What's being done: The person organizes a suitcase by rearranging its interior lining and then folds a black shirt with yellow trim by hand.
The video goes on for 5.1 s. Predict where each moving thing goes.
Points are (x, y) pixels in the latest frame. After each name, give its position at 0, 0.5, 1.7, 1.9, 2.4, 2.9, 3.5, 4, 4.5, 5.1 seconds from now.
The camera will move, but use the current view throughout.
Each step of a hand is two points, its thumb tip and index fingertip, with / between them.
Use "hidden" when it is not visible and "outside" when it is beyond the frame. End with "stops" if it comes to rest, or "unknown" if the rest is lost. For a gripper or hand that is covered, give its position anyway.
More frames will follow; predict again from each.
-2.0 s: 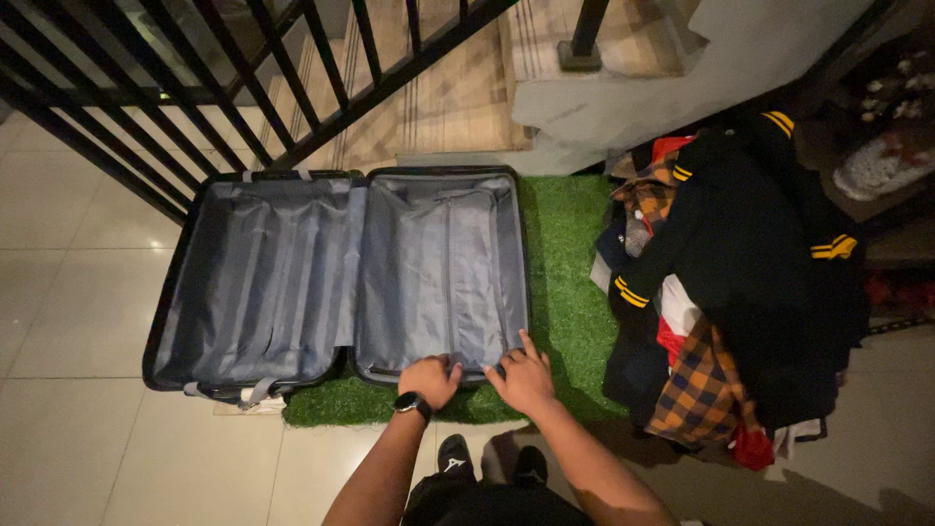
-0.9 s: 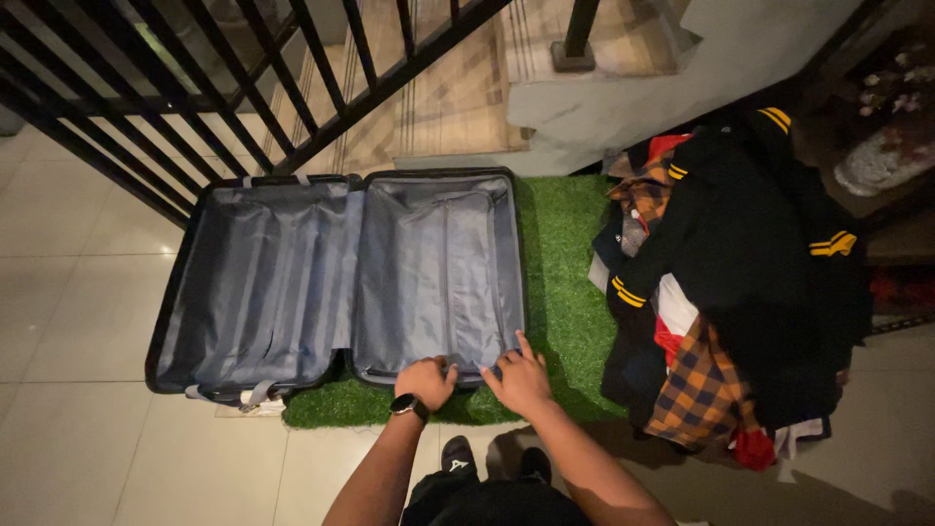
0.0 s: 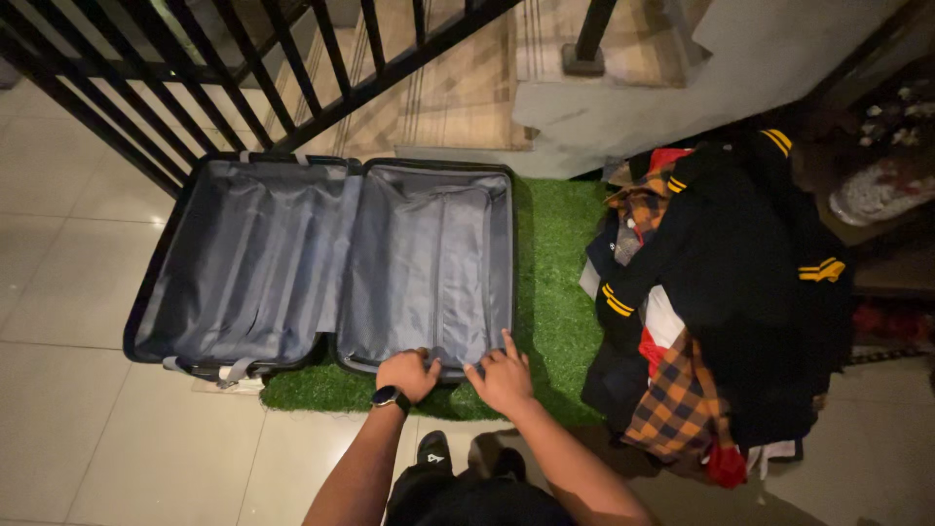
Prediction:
open dark suitcase with gray lining: (333, 267) (333, 267) (333, 267) (333, 267) (333, 267) (341, 258) (326, 253) (327, 263) (300, 232) (246, 173)
left hand: (438, 361)/(425, 357) (437, 361)/(424, 356) (290, 480)/(292, 477) (282, 452)/(281, 468) (317, 391)/(318, 400) (405, 327)/(406, 309) (268, 256)/(267, 248) (173, 263)/(149, 253) (159, 255)/(157, 259) (180, 312)/(179, 319)
right hand: (468, 368)/(484, 363) (466, 367)/(484, 362) (450, 351)/(460, 349) (432, 346)/(442, 334) (454, 329)/(476, 328) (485, 325)/(501, 316) (471, 275)/(496, 252) (493, 267)/(509, 268) (489, 211)/(499, 214) (352, 64)/(354, 61)

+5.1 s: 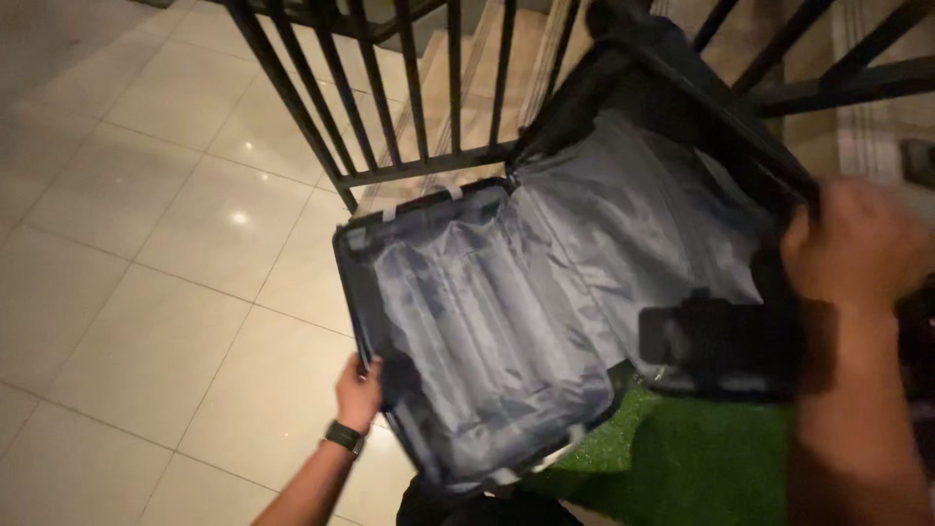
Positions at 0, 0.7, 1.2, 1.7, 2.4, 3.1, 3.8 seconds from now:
open dark suitcase with gray lining: (562, 278) (526, 246) (518, 256) (512, 254) (530, 268) (533, 258) (543, 255)
left hand: (376, 358)/(369, 362) (458, 425)/(454, 418) (479, 444)/(480, 449) (431, 354)/(425, 354) (408, 301)/(413, 297) (473, 232)/(487, 209) (483, 248)/(492, 230)
right hand: (807, 217)/(827, 223) (637, 113)/(636, 94) (601, 91)/(598, 82) (587, 127)/(587, 84) (596, 307)/(630, 288) (665, 234)/(669, 229) (611, 255)/(616, 221)

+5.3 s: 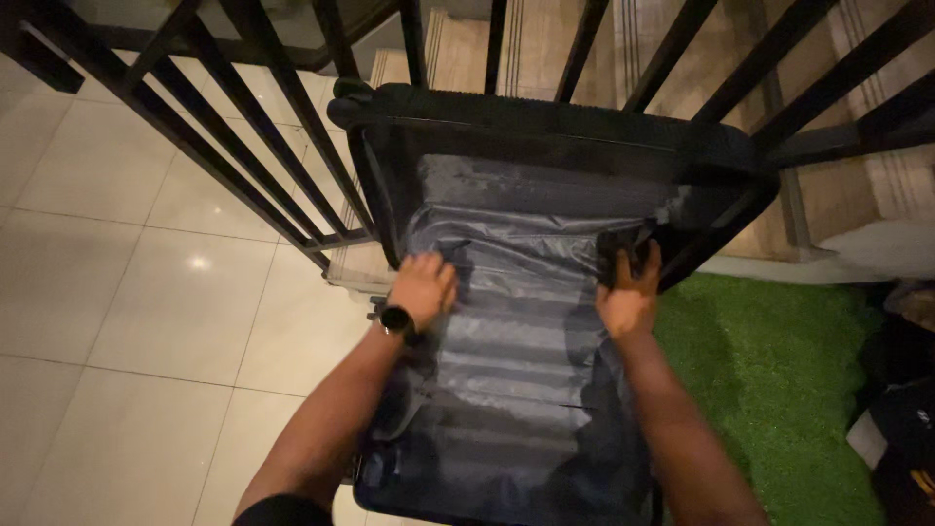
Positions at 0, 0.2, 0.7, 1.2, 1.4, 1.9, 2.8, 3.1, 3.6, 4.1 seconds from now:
left hand: (454, 287)/(447, 272) (458, 365)/(448, 341) (427, 377)/(439, 343) (438, 385)/(434, 372) (406, 369)/(411, 341) (319, 342)/(305, 326) (410, 394)/(396, 364) (527, 438)/(527, 402) outside/(697, 496) outside
right hand: (600, 284)/(618, 249) (593, 296)/(610, 265) (526, 396)/(531, 376) (517, 427)/(519, 412) (521, 431)/(523, 413) (529, 438)/(529, 423) (517, 447)/(519, 418) (507, 462)/(507, 431) outside/(674, 502) outside

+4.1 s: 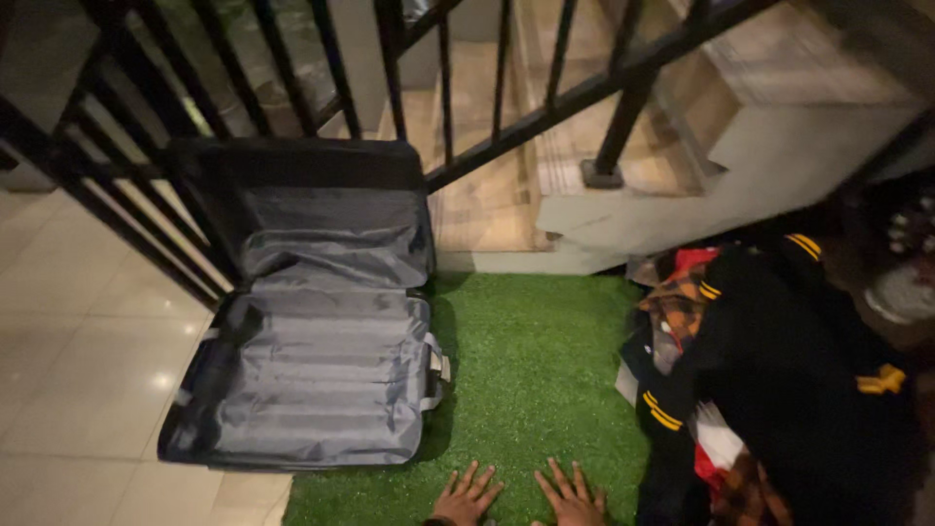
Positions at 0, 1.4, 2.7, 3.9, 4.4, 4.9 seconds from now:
black shirt with yellow trim: (796, 373) (796, 373) (735, 413) (568, 442) (565, 460) (536, 451)
left hand: (497, 518)/(501, 475) (662, 441)/(629, 407) (613, 360)/(612, 364) (407, 451)/(394, 427) (465, 498)/(459, 467) (488, 401)/(491, 398)
right hand: (534, 525)/(538, 474) (831, 359)/(857, 335) (796, 369)/(809, 343) (677, 382)/(684, 365) (656, 457)/(654, 425) (586, 470)/(573, 446)

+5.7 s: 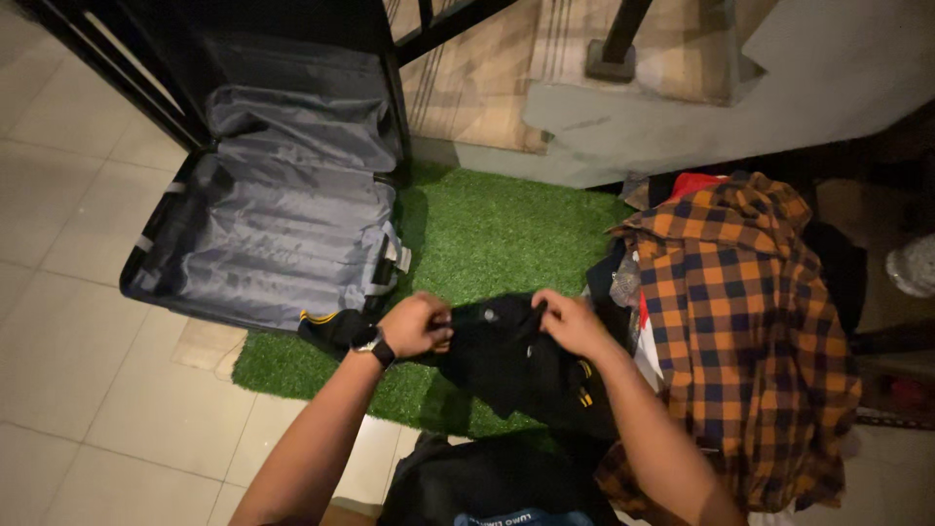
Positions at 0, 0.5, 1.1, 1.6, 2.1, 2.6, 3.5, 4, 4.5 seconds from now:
black shirt with yellow trim: (508, 358) (492, 326) (486, 338) (462, 350) (465, 346) (470, 345) (450, 360) (448, 368) (452, 367)
left hand: (445, 336)/(438, 324) (451, 282)/(442, 266) (443, 282)/(439, 283) (428, 282)/(422, 283) (446, 318)/(444, 301) (452, 295)/(450, 297) (457, 295)/(446, 287) (455, 299)/(447, 291) (463, 321)/(459, 308)
right hand: (543, 319)/(537, 308) (557, 263)/(574, 230) (535, 270)/(546, 253) (455, 313)/(456, 312) (488, 289)/(485, 281) (494, 291)/(506, 292) (460, 317)/(470, 290) (453, 320)/(454, 302) (474, 317)/(476, 305)

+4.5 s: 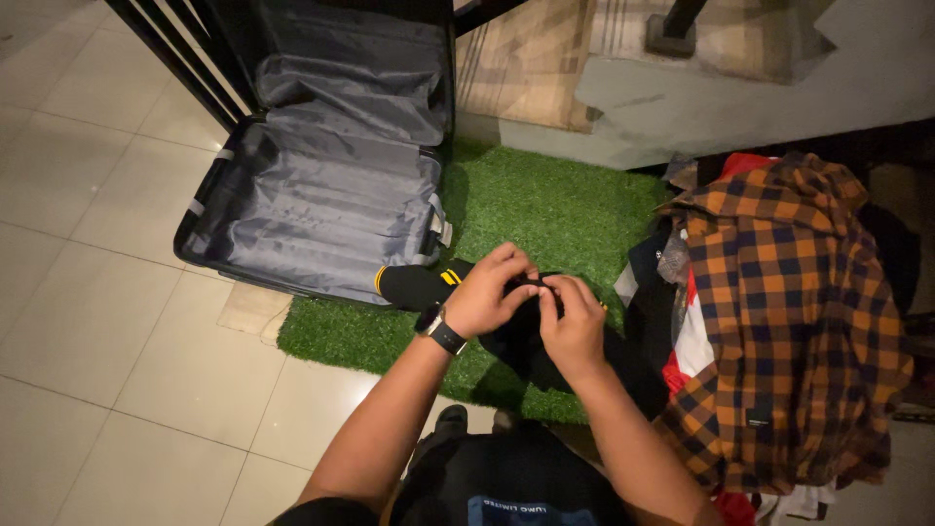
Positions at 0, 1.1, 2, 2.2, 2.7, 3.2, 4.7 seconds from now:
black shirt with yellow trim: (523, 339) (534, 344) (540, 338) (539, 338) (534, 334) (525, 328) (540, 324)
left hand: (536, 293)/(531, 280) (530, 302)/(537, 293) (549, 301)/(536, 276) (538, 293)/(526, 272) (512, 301)/(516, 295) (519, 280)/(514, 279) (540, 270)/(534, 257)
right hand: (544, 290)/(547, 278) (546, 303)/(541, 292) (554, 296)/(551, 293) (560, 290)/(556, 287) (554, 294)/(554, 293) (547, 294)/(546, 293) (557, 278)/(573, 255)

